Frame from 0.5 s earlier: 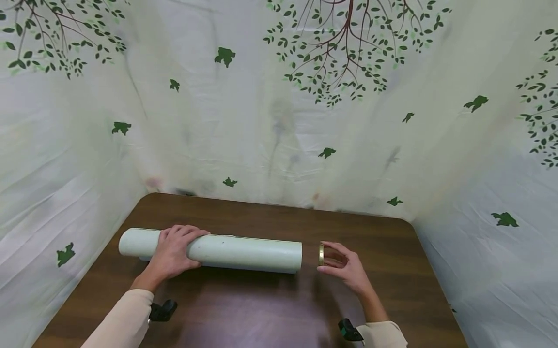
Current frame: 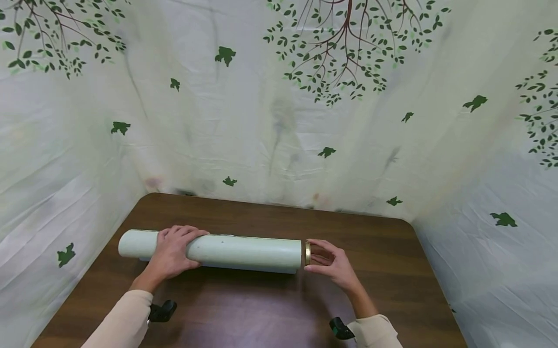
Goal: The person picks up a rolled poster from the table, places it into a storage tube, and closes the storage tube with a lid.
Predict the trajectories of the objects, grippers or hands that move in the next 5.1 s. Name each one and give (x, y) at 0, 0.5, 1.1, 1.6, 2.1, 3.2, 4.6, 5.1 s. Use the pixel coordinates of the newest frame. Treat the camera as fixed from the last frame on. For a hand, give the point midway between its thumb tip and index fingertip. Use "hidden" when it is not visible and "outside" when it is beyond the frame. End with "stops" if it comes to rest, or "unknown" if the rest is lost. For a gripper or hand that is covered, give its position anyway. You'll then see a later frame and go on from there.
right hand: (300, 253) (294, 254) (293, 253) (293, 255) (296, 257) (297, 258) (289, 252) (277, 252)

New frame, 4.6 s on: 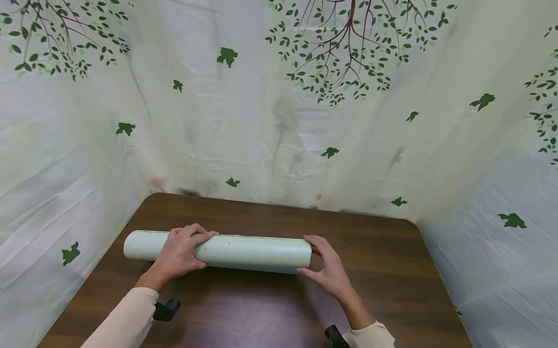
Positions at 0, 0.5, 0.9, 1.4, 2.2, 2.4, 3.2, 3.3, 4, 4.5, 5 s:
pale green storage tube: (217, 249) (217, 249) (217, 246) (218, 245) (217, 261) (216, 265) (218, 276) (217, 277) (218, 278) (217, 278) (220, 285)
left hand: (204, 249) (205, 248) (207, 246) (207, 246) (206, 260) (205, 263) (207, 276) stops
right hand: (292, 254) (280, 253) (273, 251) (273, 250) (272, 267) (271, 271) (268, 284) stops

